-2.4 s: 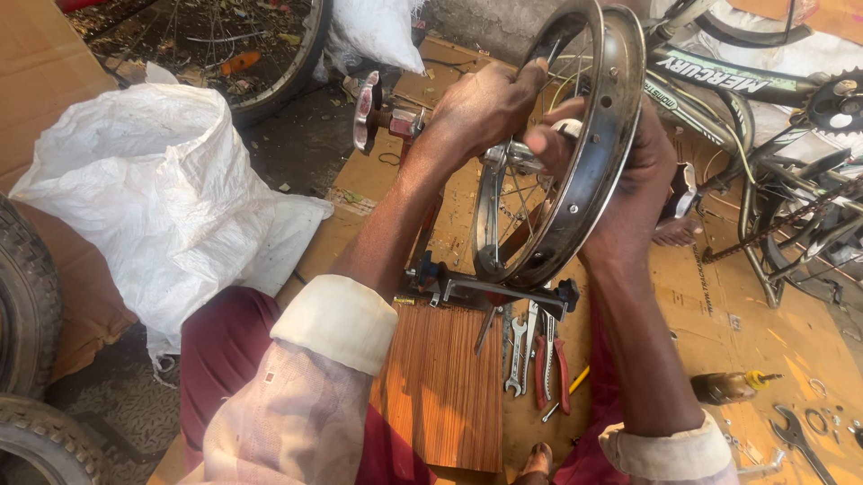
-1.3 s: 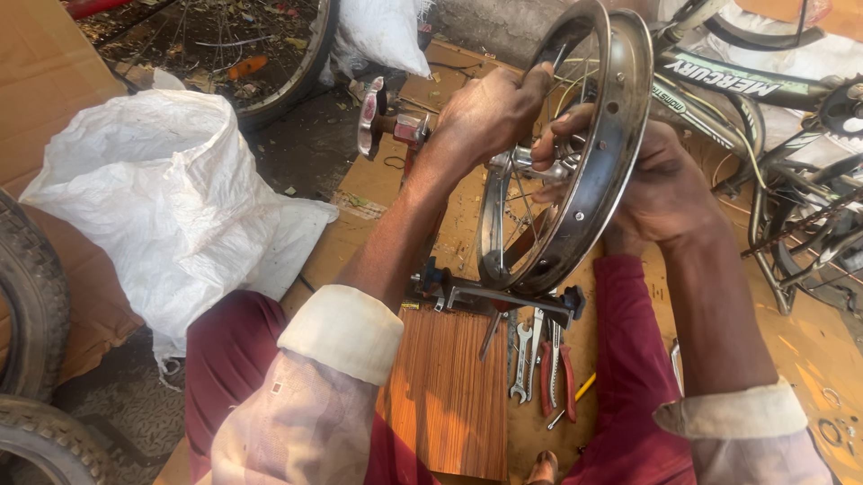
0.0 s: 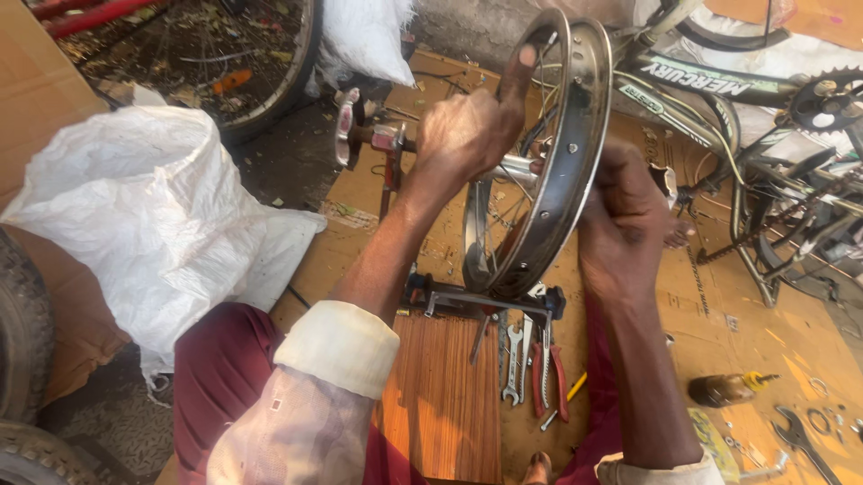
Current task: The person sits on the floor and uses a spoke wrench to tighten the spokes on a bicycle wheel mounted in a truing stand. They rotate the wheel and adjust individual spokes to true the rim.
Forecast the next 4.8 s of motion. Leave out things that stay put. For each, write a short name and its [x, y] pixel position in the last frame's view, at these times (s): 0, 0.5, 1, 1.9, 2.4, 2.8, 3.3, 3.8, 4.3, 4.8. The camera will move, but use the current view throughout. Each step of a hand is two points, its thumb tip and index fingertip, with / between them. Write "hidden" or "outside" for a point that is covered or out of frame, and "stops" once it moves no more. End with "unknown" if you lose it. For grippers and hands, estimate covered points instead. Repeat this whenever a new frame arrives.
left hand: [523, 59]/[496, 147] [526, 68]/[496, 151] [530, 68]/[495, 145] [536, 71]/[505, 145] stops
right hand: [567, 178]/[577, 157] [577, 157]/[572, 132] [568, 160]/[572, 140] [574, 130]/[546, 124] [543, 161]/[589, 121] [539, 156]/[586, 111] [548, 154]/[554, 124] [565, 159]/[571, 137] [574, 143]/[575, 115] [628, 157]/[623, 141]

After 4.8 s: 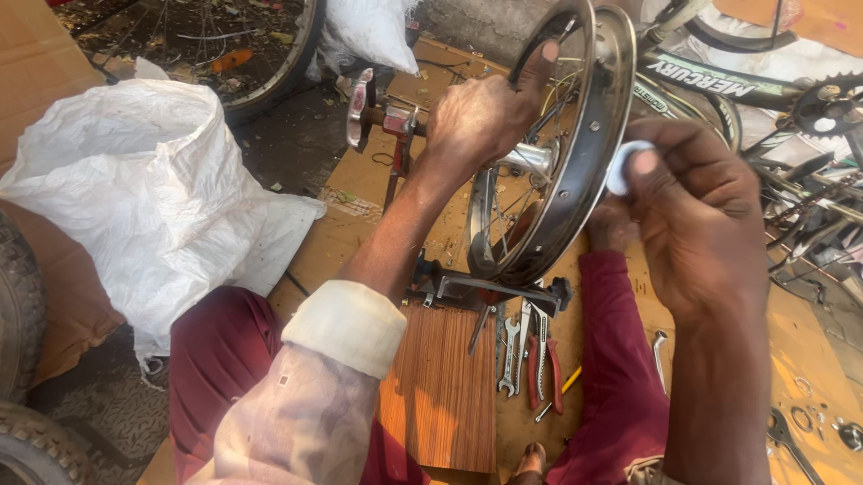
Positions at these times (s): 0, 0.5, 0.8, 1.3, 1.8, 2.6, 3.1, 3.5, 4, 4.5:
round silver spoke wrench: [628, 167] [666, 130] [655, 131] [648, 137] [645, 139] [646, 140] [617, 316] [582, 335] [581, 336] hidden
left hand: [547, 60]/[506, 143] [494, 14]/[512, 47] [473, 21]/[483, 55] [505, 27]/[500, 48] [518, 27]/[506, 64] [477, 42]/[497, 74] [506, 27]/[503, 76] [514, 40]/[506, 76] [513, 47]/[507, 54] [510, 64]/[516, 42]
right hand: [636, 153]/[632, 138] [670, 123]/[668, 114] [662, 121]/[659, 109] [654, 134]/[643, 114] [650, 137]/[638, 119] [654, 127]/[646, 113] [669, 257]/[621, 260] [627, 281]/[566, 317] [617, 281]/[553, 297] [548, 315]/[546, 279]

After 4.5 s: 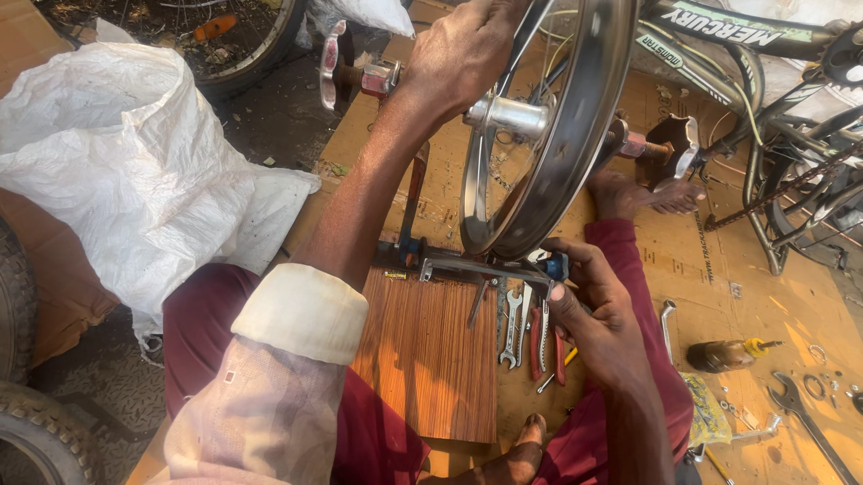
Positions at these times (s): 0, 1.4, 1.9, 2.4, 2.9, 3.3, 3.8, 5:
round silver spoke wrench: hidden hidden [507, 342] [502, 334] [497, 340] [561, 299] [589, 272] [498, 342]
left hand: [510, 18]/outside [501, 3]/[497, 34] outside/[498, 47] outside/[501, 42] [482, 5]/[485, 40] [485, 6]/[499, 44] [488, 10]/[500, 49] [488, 14]/[488, 55]
right hand: [551, 286]/[549, 249] [557, 287]/[515, 303] [506, 328]/[505, 321] [493, 338]/[499, 321] [501, 324]/[493, 331] [544, 308]/[553, 298] [571, 263]/[572, 280] [479, 335]/[478, 346]

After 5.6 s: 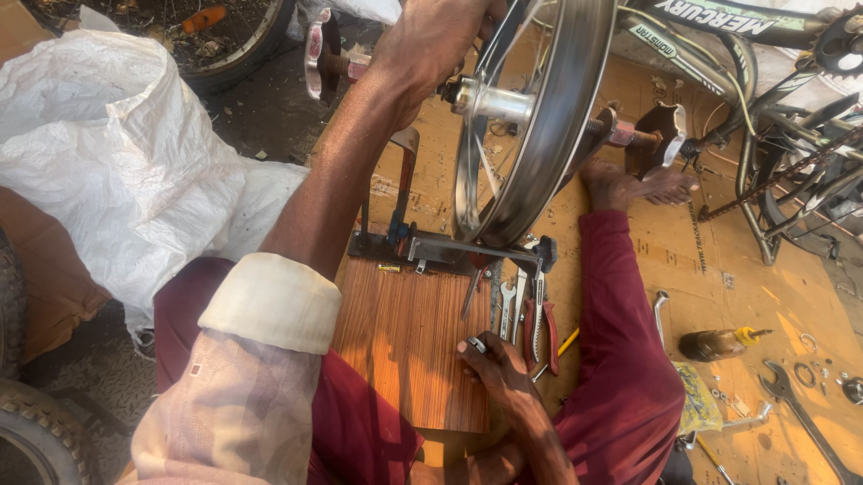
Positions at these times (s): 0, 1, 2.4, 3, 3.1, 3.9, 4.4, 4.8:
round silver spoke wrench: [476, 346] [473, 348] [586, 252] [586, 150] [591, 143] [599, 149] [591, 149] hidden
left hand: outside/[500, 35] [541, 80]/[497, 90] [521, 7]/[468, 72] [511, 43]/[494, 49] [506, 43]/[492, 39] [514, 40]/[504, 53] [521, 38]/[506, 51] [514, 40]/[499, 50]
right hand: [462, 344]/[466, 359] [457, 348]/[466, 364] [576, 267]/[564, 258] [560, 176]/[601, 114] [568, 170]/[607, 108] [560, 170]/[607, 118] [566, 167]/[582, 126] [572, 160]/[587, 131]

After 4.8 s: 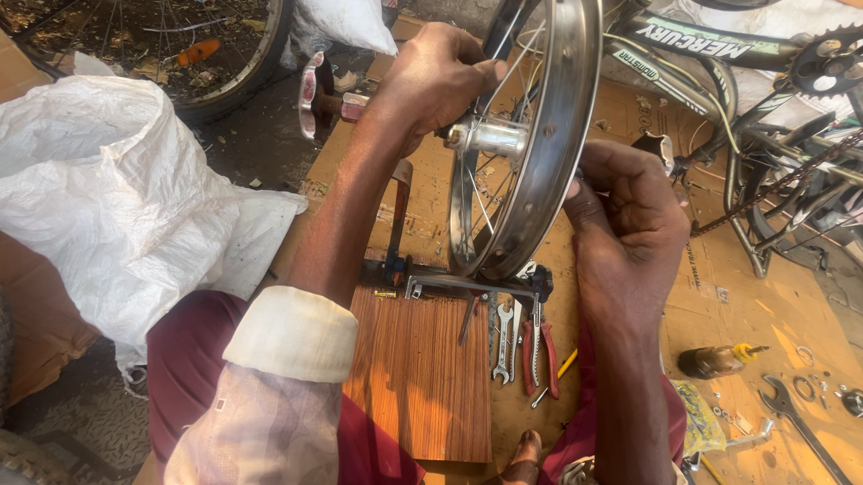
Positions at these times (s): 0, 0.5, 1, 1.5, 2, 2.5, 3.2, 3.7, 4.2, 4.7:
left hand: [502, 68]/[488, 77] [477, 83]/[482, 90] [473, 85]/[475, 90] [473, 86]/[473, 95] [474, 90]/[474, 94] [477, 88]/[477, 90] [480, 88]/[476, 100] [476, 86]/[479, 99] [482, 85]/[489, 93] [510, 72]/[494, 86]
right hand: [564, 184]/[577, 155] [572, 131]/[583, 124] [581, 125]/[592, 104] [575, 133]/[578, 119] [554, 164]/[551, 140] [556, 151]/[576, 155] [529, 170]/[541, 133] [545, 140]/[516, 116] [564, 169]/[565, 151] [532, 147]/[537, 97]

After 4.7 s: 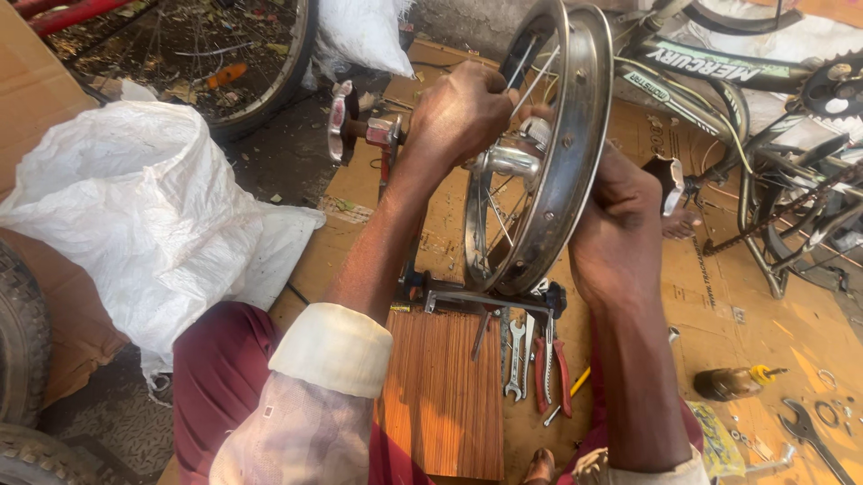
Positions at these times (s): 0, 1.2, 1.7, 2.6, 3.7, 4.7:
left hand: [522, 95]/[506, 107] [532, 81]/[519, 83] [518, 95]/[507, 120] [512, 95]/[503, 120] [493, 108]/[500, 102] [517, 40]/[486, 105]
right hand: [543, 167]/[549, 119] [554, 169]/[574, 138] [545, 167]/[569, 145] [532, 154]/[549, 101] [571, 130]/[571, 117] [574, 194]/[577, 169]

